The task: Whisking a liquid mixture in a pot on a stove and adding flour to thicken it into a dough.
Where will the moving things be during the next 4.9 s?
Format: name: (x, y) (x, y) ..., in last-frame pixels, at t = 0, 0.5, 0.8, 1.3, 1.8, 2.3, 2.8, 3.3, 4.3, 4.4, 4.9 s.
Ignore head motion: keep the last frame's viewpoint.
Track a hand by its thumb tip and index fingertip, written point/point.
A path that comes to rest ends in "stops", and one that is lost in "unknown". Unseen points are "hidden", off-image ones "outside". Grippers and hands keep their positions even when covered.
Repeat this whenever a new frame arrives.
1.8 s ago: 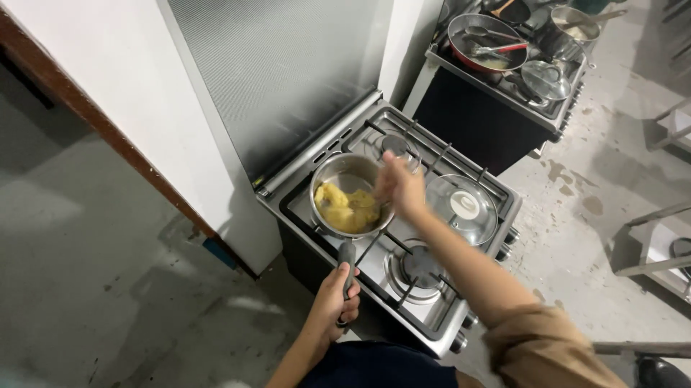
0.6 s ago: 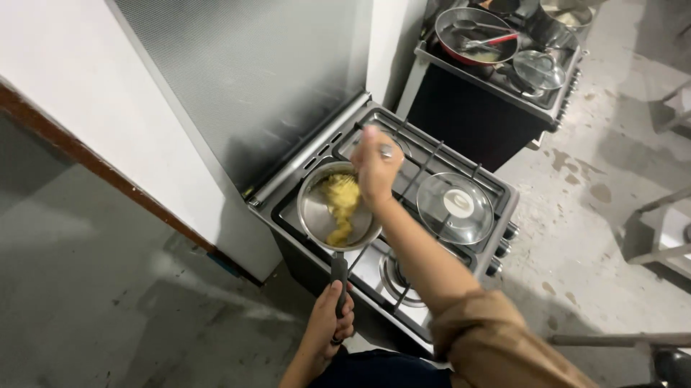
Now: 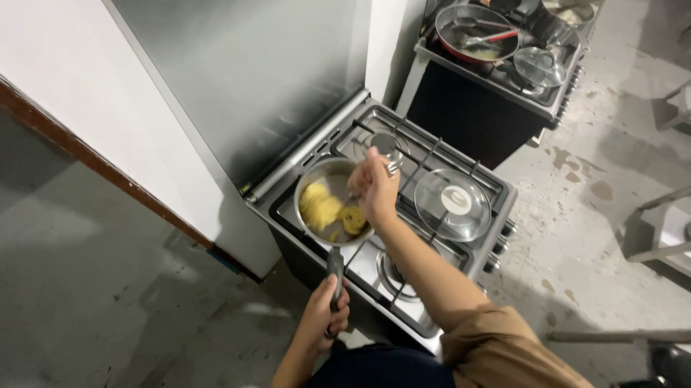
steel saucepan with dark handle: (336, 203) (337, 203) (341, 206) (337, 211) (340, 206) (332, 201) (324, 191) (334, 190) (339, 187) (337, 189) (333, 186)
metal whisk: (356, 194) (360, 200) (345, 207) (349, 214) (351, 213) (344, 199) (329, 181) (356, 173) (357, 160) (349, 152) (353, 151)
yellow dough: (328, 210) (332, 216) (330, 224) (347, 243) (342, 240) (307, 221) (290, 200) (304, 189) (327, 181) (322, 171) (322, 163)
left hand: (330, 275)/(344, 283) (329, 275)/(342, 282) (329, 275)/(340, 285) (328, 274)/(339, 285) (330, 269)/(339, 279) (314, 271)/(316, 275) (285, 251)/(281, 260) (291, 253)/(289, 262) (293, 246)/(293, 262) stops
right hand: (376, 147)/(375, 174) (360, 165)/(361, 192) (336, 175)/(335, 191) (334, 166)/(339, 192) (338, 166)/(344, 190) (347, 159)/(351, 186) (357, 141)/(352, 162) (378, 143)/(370, 164) (374, 123)/(374, 152) (373, 120)/(369, 148) (381, 120)/(373, 146)

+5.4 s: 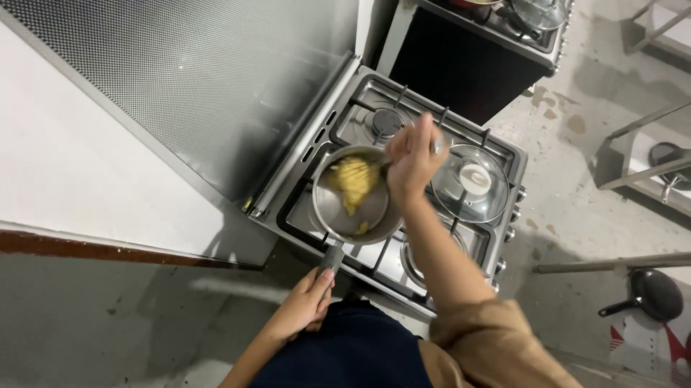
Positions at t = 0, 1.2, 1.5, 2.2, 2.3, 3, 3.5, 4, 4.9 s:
steel saucepan with dark handle: (357, 196) (365, 204) (371, 204) (366, 203) (359, 193) (375, 203) stops
metal whisk: (389, 163) (390, 195) (414, 185) (397, 182) (391, 200) (421, 190) (411, 197) (419, 200) (399, 200)
yellow dough: (353, 181) (343, 205) (367, 208) (351, 199) (346, 204) (373, 215) (374, 226) (376, 226) (384, 231)
left hand: (328, 272)/(332, 287) (338, 280)/(337, 291) (337, 279)/(336, 293) (340, 277)/(342, 291) (337, 273)/(341, 290) (342, 276)/(344, 291) stops
right hand: (428, 122)/(413, 155) (436, 151)/(424, 184) (444, 139)/(432, 170) (449, 143)/(432, 170) (433, 153)/(427, 184) (444, 137)/(439, 171) (418, 146)/(419, 177) (439, 149)/(437, 181) (396, 150)/(398, 181)

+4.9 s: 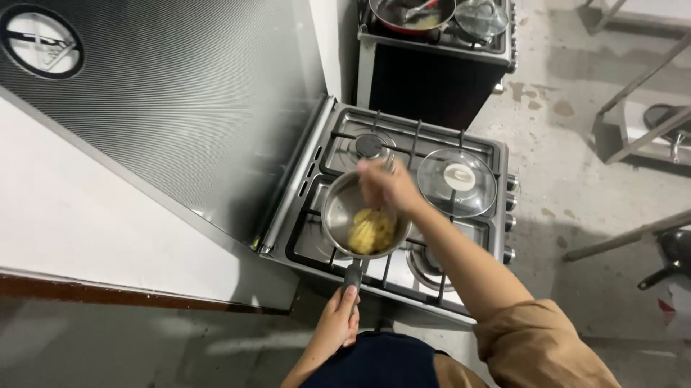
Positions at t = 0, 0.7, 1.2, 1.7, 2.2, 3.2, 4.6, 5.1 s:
steel saucepan with dark handle: (366, 216) (344, 216) (340, 215) (343, 217) (346, 218) (350, 214) (350, 217) (359, 220)
metal whisk: (377, 202) (373, 199) (346, 205) (355, 202) (354, 204) (369, 197) (361, 181) (364, 184)
yellow dough: (370, 232) (346, 225) (339, 228) (337, 233) (340, 234) (348, 228) (349, 214) (354, 220)
left hand: (350, 286)/(358, 301) (328, 287)/(334, 301) (322, 284)/(332, 295) (321, 285)/(332, 295) (320, 286)/(331, 295) (330, 286)/(333, 291) (335, 288)/(336, 296) (342, 296)/(339, 297)
right hand: (363, 159)/(373, 185) (379, 164)/(388, 197) (338, 163)/(348, 189) (346, 155)/(354, 185) (347, 148)/(358, 178) (350, 146)/(365, 167) (352, 131)/(356, 151) (348, 131)/(359, 154)

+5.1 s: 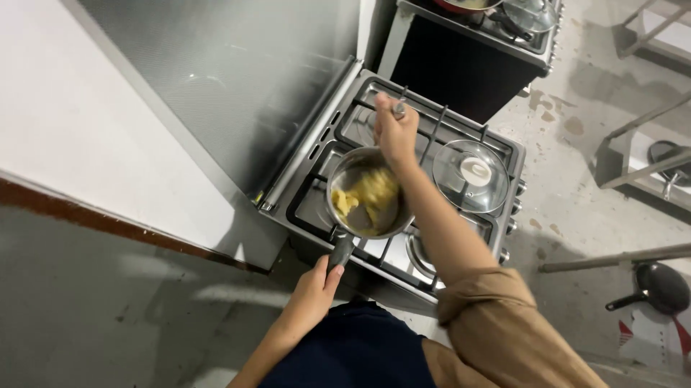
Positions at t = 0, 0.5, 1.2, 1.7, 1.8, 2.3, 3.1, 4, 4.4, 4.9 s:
steel saucepan with dark handle: (370, 194) (374, 196) (372, 196) (376, 199) (379, 201) (378, 200) (373, 197) (352, 190) stops
metal whisk: (387, 157) (401, 162) (391, 191) (397, 194) (407, 180) (403, 198) (384, 186) (373, 176) (365, 185) (361, 169)
yellow dough: (368, 193) (375, 196) (357, 213) (366, 216) (380, 217) (368, 215) (363, 213) (343, 205) stops
left hand: (340, 266)/(335, 267) (344, 275)/(339, 267) (348, 278)/(341, 274) (349, 276)/(342, 273) (349, 276)/(343, 274) (350, 275)/(343, 271) (342, 266)/(345, 272) (307, 263)/(315, 253) (306, 271)/(297, 243) (292, 277)/(288, 250)
right hand: (384, 97)/(388, 125) (412, 113)/(412, 142) (411, 148)/(416, 178) (403, 148)/(403, 168) (408, 126)/(413, 149) (400, 156)/(402, 184) (407, 144)/(402, 175) (391, 110)/(387, 146) (370, 128)/(366, 156) (363, 99)/(363, 132)

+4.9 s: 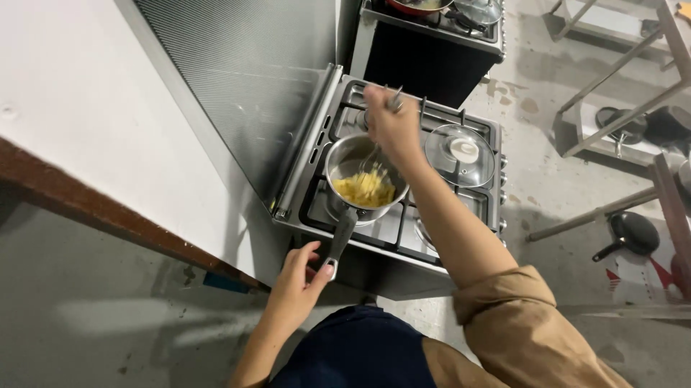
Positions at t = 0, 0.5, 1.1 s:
metal whisk: (377, 152) (391, 159) (386, 155)
left hand: (328, 266)/(317, 242) (317, 264)/(307, 239) (313, 267)/(306, 244)
right hand: (371, 88)/(373, 119) (384, 104)/(380, 128) (388, 104)/(382, 131)

